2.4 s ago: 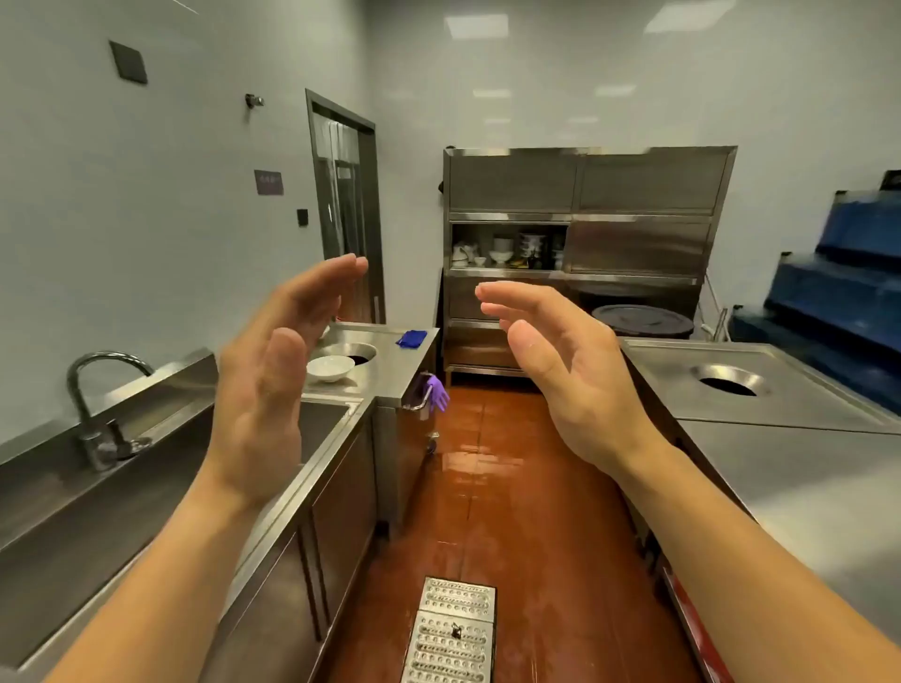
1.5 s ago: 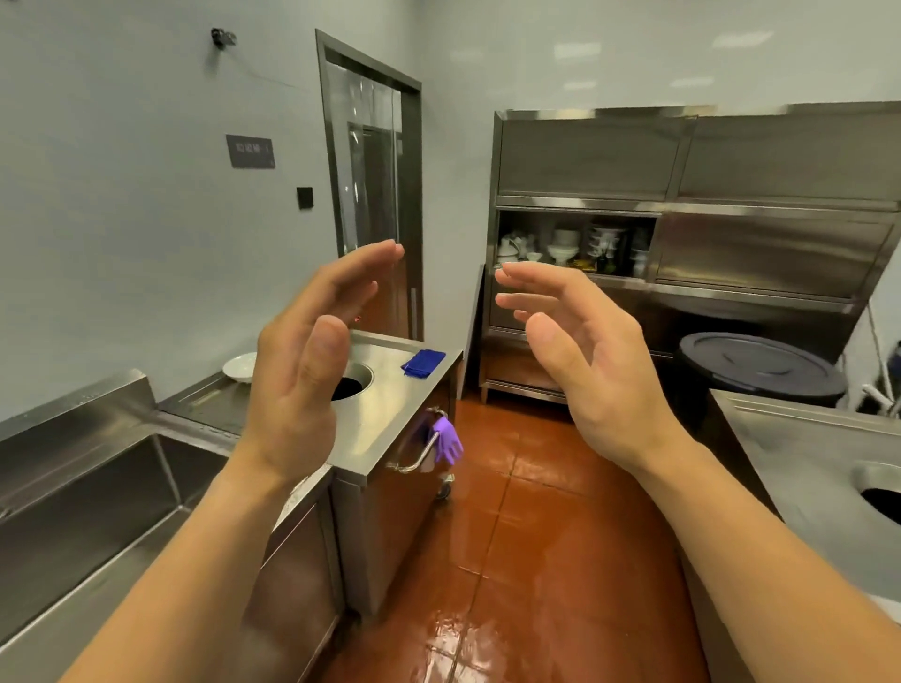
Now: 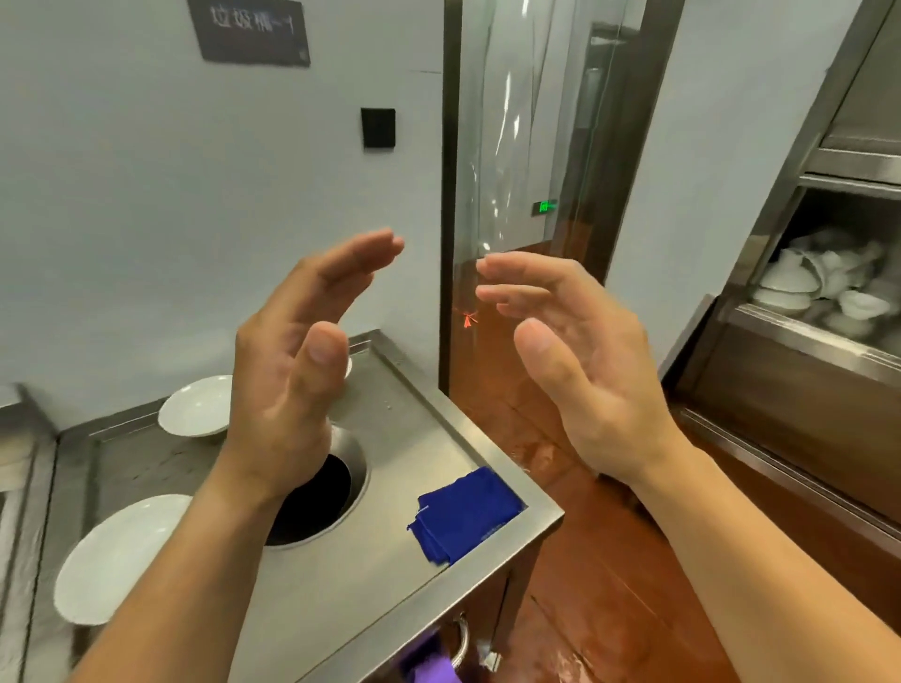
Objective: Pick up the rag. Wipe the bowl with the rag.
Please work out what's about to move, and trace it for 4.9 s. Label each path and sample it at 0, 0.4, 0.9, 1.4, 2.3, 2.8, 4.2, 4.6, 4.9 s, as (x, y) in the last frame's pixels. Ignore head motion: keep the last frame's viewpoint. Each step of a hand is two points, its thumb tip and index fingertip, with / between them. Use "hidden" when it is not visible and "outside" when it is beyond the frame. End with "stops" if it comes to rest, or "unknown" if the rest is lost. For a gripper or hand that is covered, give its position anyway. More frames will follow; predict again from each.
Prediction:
blue rag: (466, 514) (466, 514) (466, 514) (466, 514) (413, 443) (262, 363) (147, 486) (169, 484) (191, 459)
white bowl: (124, 556) (124, 556) (124, 556) (124, 556) (124, 556) hidden (137, 560) (152, 555) (142, 542)
left hand: (324, 293)/(390, 226) (415, 265)/(419, 243) (451, 360)/(438, 354) (432, 463)/(419, 463) (409, 427)/(394, 417) (244, 347)/(230, 321) (90, 584)/(64, 579) (102, 603)/(94, 580) (101, 588)/(97, 559)
right hand: (524, 306)/(489, 259) (486, 280)/(466, 261) (474, 360)/(453, 354) (443, 474)/(428, 460) (413, 431)/(403, 425) (268, 351)/(260, 330) (131, 478)/(135, 468) (153, 475)/(159, 468) (182, 451)/(182, 444)

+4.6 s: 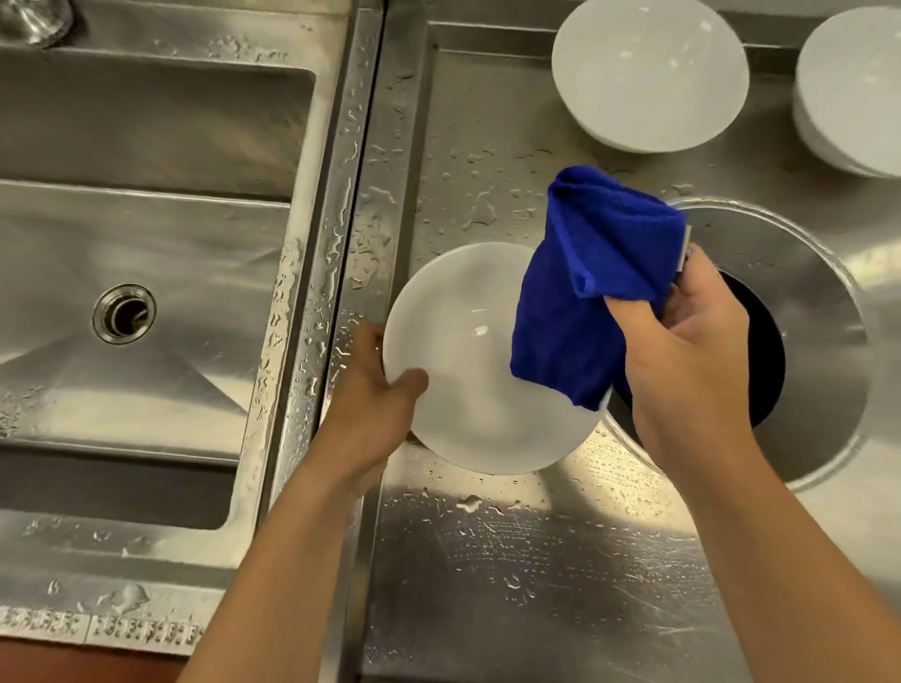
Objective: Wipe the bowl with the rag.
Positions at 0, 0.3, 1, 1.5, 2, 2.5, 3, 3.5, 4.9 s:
blue rag: (594, 282) (675, 252) (567, 301) (597, 216) (630, 85) (665, 21) (616, 48) outside (630, 286)
white bowl: (490, 358) (489, 342) (564, 219) (588, 203) (627, 174) (664, 152) (667, 195) (554, 279) (543, 390)
left hand: (412, 380)/(410, 342) (422, 380)/(425, 325) (492, 169)/(472, 135) (521, 169)/(505, 157) (530, 132)/(527, 103) (557, 100)/(523, 93) (525, 140)/(515, 119) (374, 241)/(404, 220) (405, 263)/(401, 230)
right hand: (599, 261)/(613, 248) (695, 243)/(701, 216) (492, 340)/(544, 356) (511, 224)/(555, 246) (520, 162)/(570, 145) (535, 120)/(564, 99) (537, 131)/(565, 112) outside (632, 211)/(613, 219)

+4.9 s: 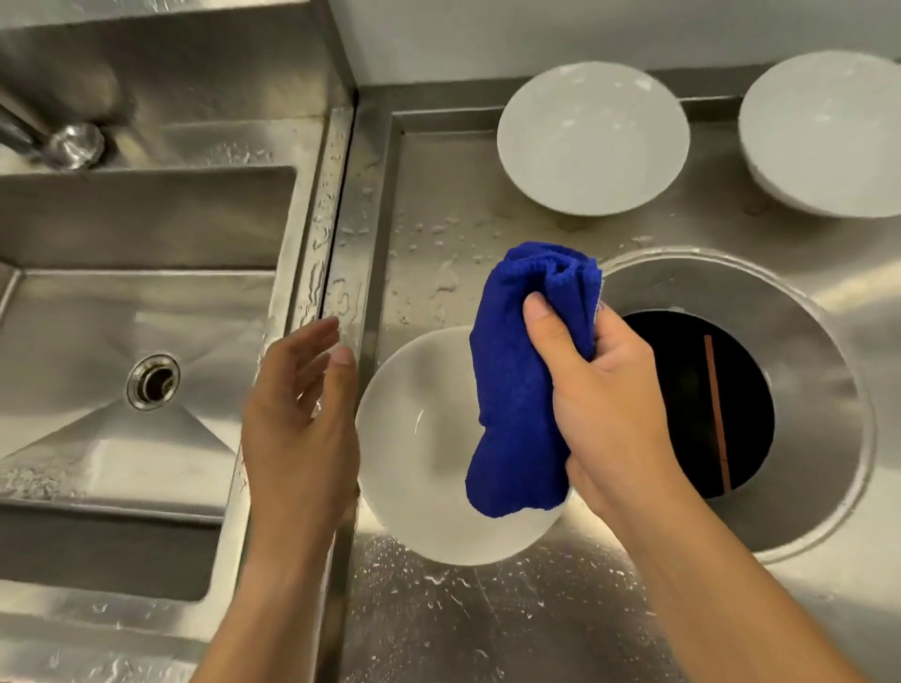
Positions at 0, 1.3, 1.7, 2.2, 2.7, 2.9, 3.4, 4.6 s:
blue rag: (524, 373) (679, 185) (760, 49) hidden (340, 297) (119, 354) (73, 290) (530, 386)
white bowl: (593, 138) (585, 145) (646, 1) hidden hidden (135, 437) (290, 302) (445, 450)
left hand: (341, 349)/(337, 319) (542, 192)/(533, 158) (571, 84)/(577, 7) unknown
right hand: (529, 298)/(520, 302) (694, 127)/(711, 108) outside unknown

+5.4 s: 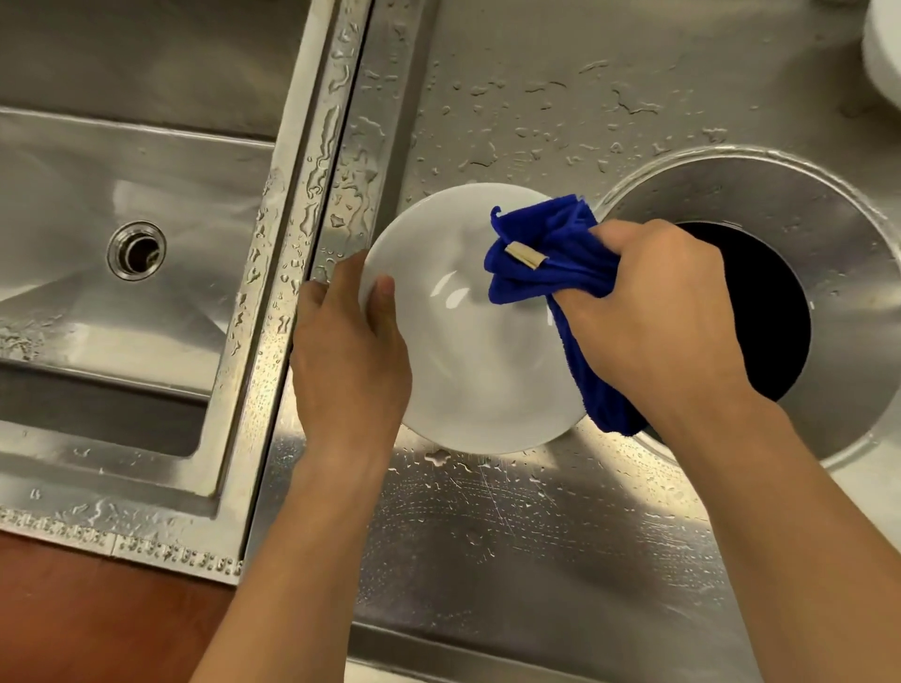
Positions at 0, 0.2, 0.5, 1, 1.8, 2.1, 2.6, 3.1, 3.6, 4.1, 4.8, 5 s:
blue rag: (556, 275) (553, 273) (557, 272) (527, 293) hidden outside outside outside outside outside hidden outside
white bowl: (479, 318) (477, 317) (480, 316) (419, 332) stops
white bowl: (886, 49) (886, 49) (886, 49) (886, 49) (886, 49) (886, 49) (817, 82) outside outside outside (841, 154) (659, 221)
right hand: (553, 275)/(565, 265) (552, 277)/(562, 264) (556, 276)/(586, 298) (525, 304)/(532, 296) unknown

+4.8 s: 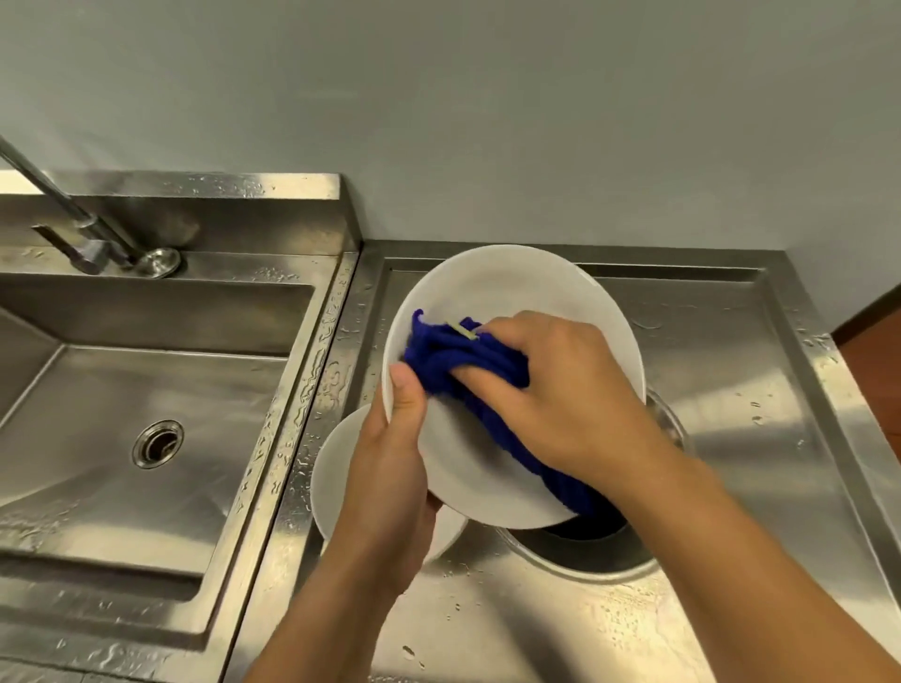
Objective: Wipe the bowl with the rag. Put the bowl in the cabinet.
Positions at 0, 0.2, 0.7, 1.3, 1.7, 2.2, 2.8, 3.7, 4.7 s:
blue rag: (472, 369) (489, 398) (419, 466) (423, 469) (423, 469) (422, 469) (452, 423) (864, 589) (790, 519)
white bowl: (512, 386) (453, 414) (394, 479) (398, 484) (396, 481) (396, 481) (401, 495) stops
left hand: (406, 361)/(452, 344) (345, 392)/(389, 367) (295, 462)/(315, 479) (314, 463)/(316, 466) (318, 461)/(316, 438) (322, 459)/(320, 429) (416, 382)/(442, 358) (872, 553)/(863, 492) (756, 506)/(739, 461)
right hand: (451, 362)/(464, 366) (459, 340)/(472, 348) (411, 409)/(429, 440) (419, 419)/(430, 448) (419, 420)/(423, 433) (423, 419)/(423, 438) (464, 392)/(448, 394) outside (786, 502)/(782, 466)

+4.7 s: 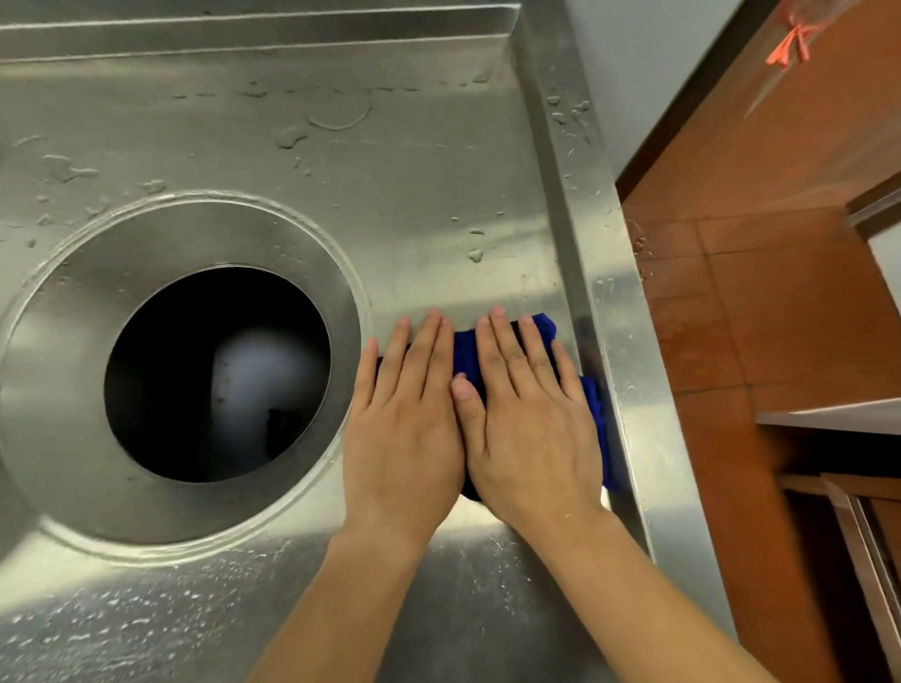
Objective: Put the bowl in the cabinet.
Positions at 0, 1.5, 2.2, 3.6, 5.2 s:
blue rag: (486, 394) (310, 116) (24, 139) outside hidden
left hand: (446, 385)/(435, 321) (273, 73)/(277, 31) outside outside unknown
right hand: (465, 375)/(491, 318) (272, 50)/(325, 28) outside outside unknown

